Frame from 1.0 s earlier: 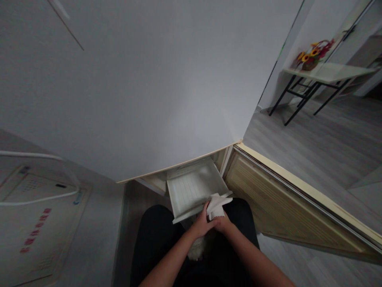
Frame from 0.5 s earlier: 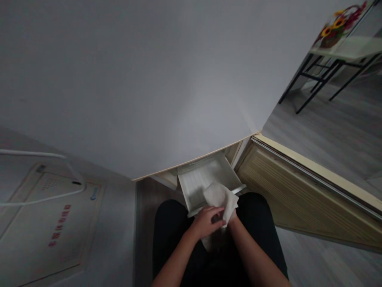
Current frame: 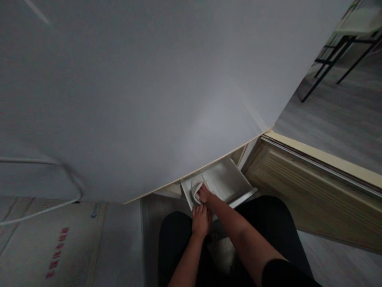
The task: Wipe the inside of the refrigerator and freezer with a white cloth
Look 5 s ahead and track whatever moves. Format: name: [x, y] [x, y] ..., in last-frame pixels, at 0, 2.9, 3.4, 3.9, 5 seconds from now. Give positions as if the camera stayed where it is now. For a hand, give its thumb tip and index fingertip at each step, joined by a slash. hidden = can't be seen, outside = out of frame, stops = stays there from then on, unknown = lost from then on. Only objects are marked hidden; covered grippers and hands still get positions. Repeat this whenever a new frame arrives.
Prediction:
white cloth: [196, 190] hidden [182, 189] hidden [251, 193]
left hand: [209, 212]/[209, 209] [201, 211]/[199, 200] [188, 219]/[188, 212] [187, 209]/[187, 205] [211, 221]/[215, 213]

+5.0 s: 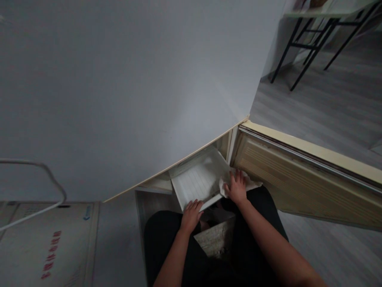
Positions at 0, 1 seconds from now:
white cloth: [238, 183] [222, 157]
right hand: [226, 183]/[231, 174] [227, 167]/[224, 157]

